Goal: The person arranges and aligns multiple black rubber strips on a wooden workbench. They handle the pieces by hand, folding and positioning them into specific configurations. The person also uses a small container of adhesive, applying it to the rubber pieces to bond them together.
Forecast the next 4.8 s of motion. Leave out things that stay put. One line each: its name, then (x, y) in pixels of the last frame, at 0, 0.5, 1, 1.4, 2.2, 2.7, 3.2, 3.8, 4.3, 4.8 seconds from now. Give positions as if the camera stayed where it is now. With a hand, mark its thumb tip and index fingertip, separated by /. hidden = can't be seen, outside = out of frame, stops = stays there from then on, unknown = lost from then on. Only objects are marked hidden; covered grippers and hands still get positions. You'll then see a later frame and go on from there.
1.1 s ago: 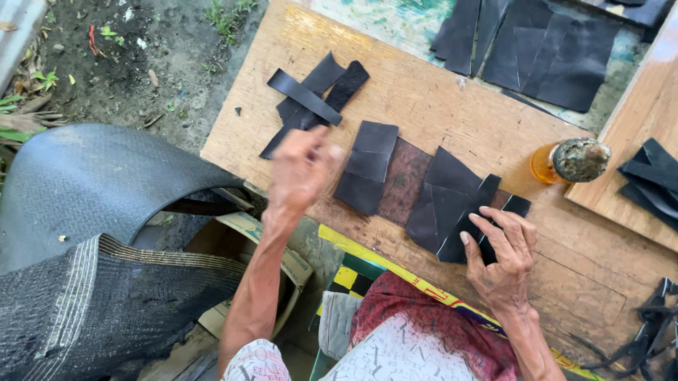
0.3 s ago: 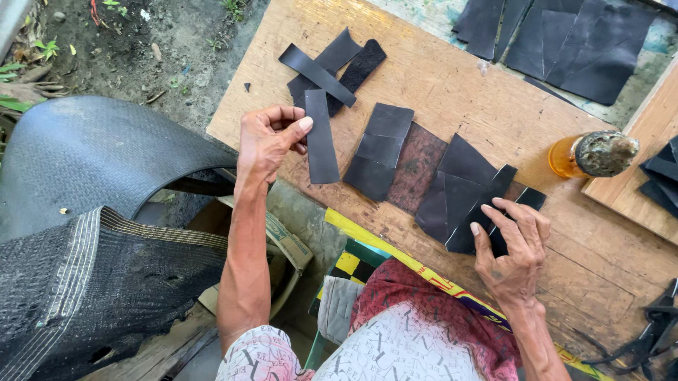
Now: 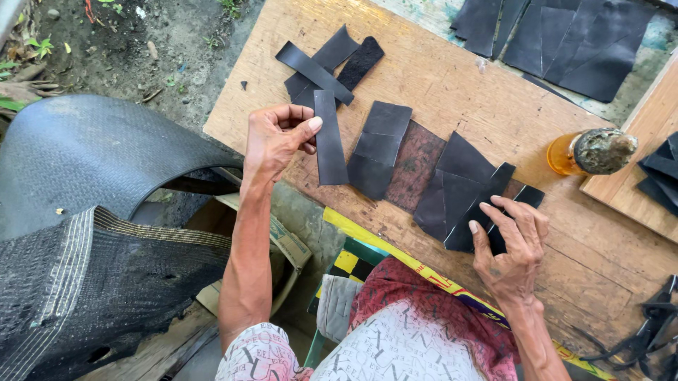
narrow black rubber strip: (331, 138) (404, 172) (404, 172) (407, 166) (393, 167) (395, 165) (397, 160) (400, 145) stops
wide black rubber patchwork piece: (379, 149) (388, 150) (355, 124) (357, 130) stops
amber adhesive bottle with crusted top: (588, 152) (588, 152) (588, 152) (588, 152) (588, 152) (588, 152) (588, 152) (588, 152) (588, 152) (662, 191)
left hand: (319, 121)/(316, 115) (385, 150)/(368, 131) (335, 134)/(317, 108) (403, 177)/(387, 169) (391, 163)/(379, 162) (392, 158)/(378, 157) (393, 152)/(378, 153) (342, 100)/(305, 55) (364, 109)/(333, 63) (384, 193)/(391, 179)
right hand: (475, 224)/(484, 207) (473, 228)/(486, 207) (477, 223)/(489, 203) (423, 188)/(425, 165) (421, 193)/(416, 165) (422, 191)/(412, 163) (423, 189)/(416, 156) (525, 246)/(524, 234) (552, 229)/(590, 214) (601, 190)/outside

